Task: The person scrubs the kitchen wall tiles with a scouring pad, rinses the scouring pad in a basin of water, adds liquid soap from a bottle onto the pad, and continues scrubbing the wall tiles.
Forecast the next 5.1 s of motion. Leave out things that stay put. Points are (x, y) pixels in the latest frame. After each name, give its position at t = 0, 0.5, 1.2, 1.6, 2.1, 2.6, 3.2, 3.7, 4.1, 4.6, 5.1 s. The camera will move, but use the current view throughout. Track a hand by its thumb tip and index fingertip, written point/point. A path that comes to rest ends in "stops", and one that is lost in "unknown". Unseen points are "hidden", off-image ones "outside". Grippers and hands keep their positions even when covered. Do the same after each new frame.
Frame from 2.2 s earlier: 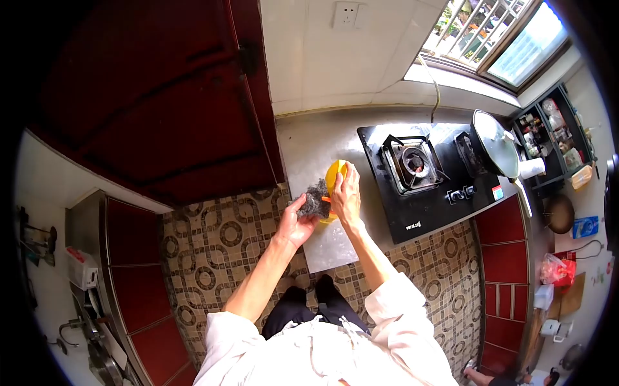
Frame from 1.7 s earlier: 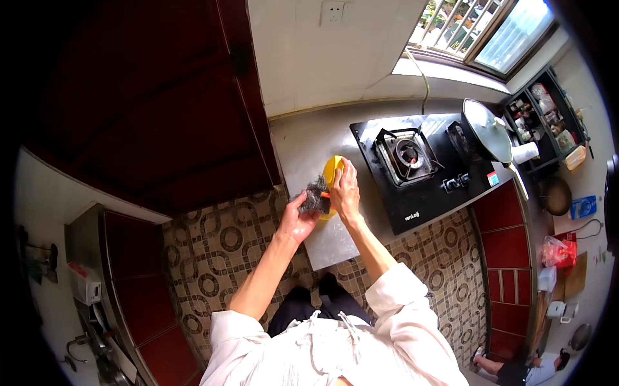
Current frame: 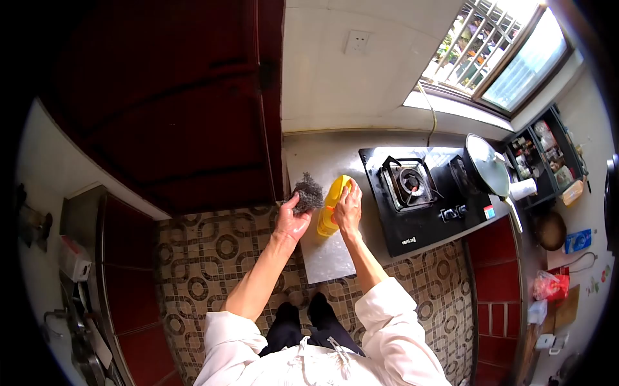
steel wool scouring pad: (308, 195) (210, 328) outside outside outside hidden hidden hidden hidden hidden hidden
left hand: (297, 193)/(302, 187) (208, 339)/(209, 330) outside outside outside unknown
right hand: (345, 187)/(351, 180) (346, 183)/(350, 176) outside outside unknown

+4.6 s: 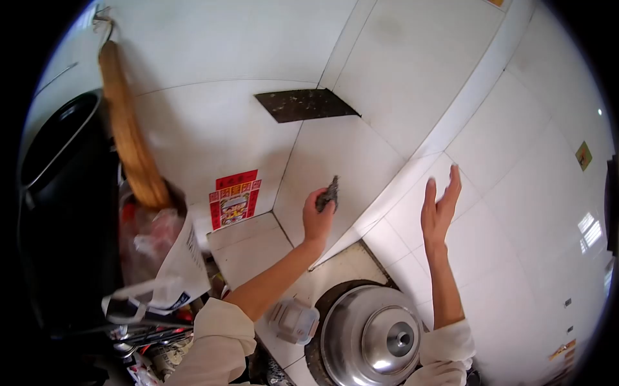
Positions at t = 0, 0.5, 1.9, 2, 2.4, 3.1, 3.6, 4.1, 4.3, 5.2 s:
steel wool scouring pad: (329, 196) (375, 99) (365, 87) (361, 84) (381, 122) (385, 130) (380, 51) (329, 64) (372, 11) (438, 36)
left hand: (332, 204)/(326, 192) (385, 115)/(379, 102) (378, 101)/(370, 97) (376, 99)/(369, 98) (385, 126)/(376, 114) (386, 145)/(389, 119) (391, 80)/(393, 57) (342, 67)/(337, 62) (366, 24)/(362, 13) (424, 54)/(436, 32)
right hand: (432, 183)/(454, 168) (430, 109)/(455, 103) (430, 109)/(454, 101) (429, 110)/(455, 101) (430, 109)/(456, 101) (431, 108)/(456, 101) (434, 109)/(456, 102) (416, 104)/(457, 101) stops

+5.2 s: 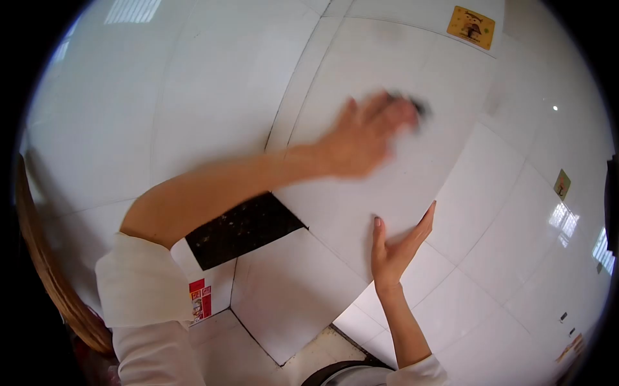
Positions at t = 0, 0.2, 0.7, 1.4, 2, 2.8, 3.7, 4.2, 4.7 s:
steel wool scouring pad: (406, 109) (340, 16) (341, 9) (468, 58) (498, 54) outside (324, 35) (303, 63) (400, 150)
left hand: (386, 138)/(403, 103) (347, 30)/(338, 20) (347, 23)/(336, 9) (458, 84)/(470, 57) (493, 80)/(495, 57) (362, 6)/outside outside (328, 71)/(303, 67) (396, 177)/(394, 135)

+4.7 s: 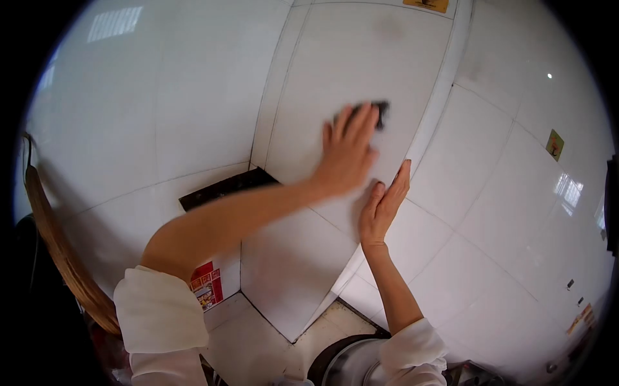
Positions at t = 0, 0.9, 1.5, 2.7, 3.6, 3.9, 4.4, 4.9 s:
steel wool scouring pad: (370, 115) (409, 45) (372, 13) (268, 144) (316, 161) (299, 155) (278, 156) (317, 242)
left hand: (370, 140)/(363, 102) (405, 90)/(416, 62) (405, 43)/(389, 15) (274, 129)/(280, 132) (345, 165)/(309, 150) (327, 147)/(290, 147) (290, 131)/(268, 150) (340, 259)/(323, 227)

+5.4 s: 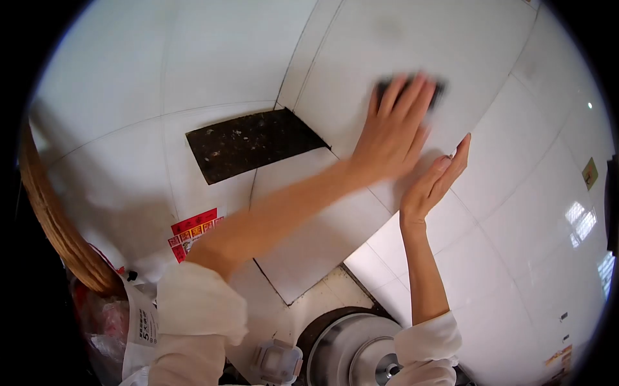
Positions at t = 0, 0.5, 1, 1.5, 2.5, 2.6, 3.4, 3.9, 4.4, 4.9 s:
steel wool scouring pad: (411, 92) (454, 35) (366, 185) (340, 181) (304, 171) (304, 177) (311, 167) (307, 181) (304, 194) (301, 206)
left hand: (415, 144)/(424, 103) (466, 87)/(471, 46) (366, 211)/(366, 175) (353, 209)/(344, 177) (321, 189)/(313, 164) (311, 186)/(306, 164) (317, 181)/(309, 159) (282, 168)/(274, 156) (287, 163)/(278, 149) (309, 221)/(291, 199)
right hand: (445, 157)/(466, 138) (446, 155)/(467, 137) (430, 145)/(465, 136) (431, 145)/(465, 139) (417, 145)/(464, 142) (417, 146)/(464, 143) (419, 146)/(465, 143) (423, 146)/(465, 146) (426, 150)/(449, 141) (422, 150)/(445, 144)

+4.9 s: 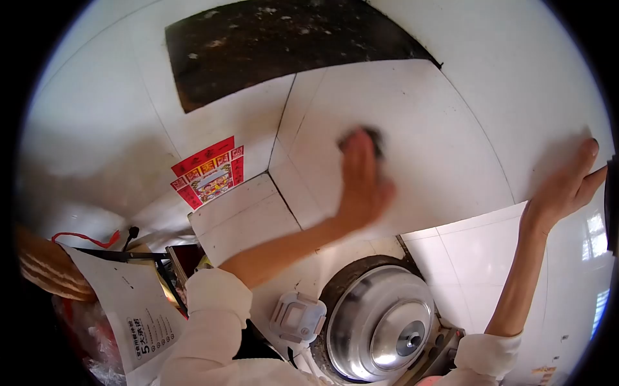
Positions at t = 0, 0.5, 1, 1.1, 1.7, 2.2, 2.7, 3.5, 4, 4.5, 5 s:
steel wool scouring pad: (362, 144) (372, 145) (349, 75) (372, 107) (388, 225) (387, 223) (362, 188) (290, 146) (281, 141) (290, 113) (297, 107)
left hand: (369, 167)/(348, 131) (386, 165)/(366, 126) (387, 119)/(367, 82) (391, 152)/(380, 117) (389, 252)/(412, 237) (390, 249)/(411, 237) (376, 214)/(380, 185) (304, 134)/(297, 127) (292, 137)/(281, 124) (298, 122)/(288, 108) (312, 116)/(294, 102)
right hand: (585, 142)/(592, 141) (588, 137)/(604, 147) (586, 138)/(603, 153) (587, 139)/(602, 152) unknown

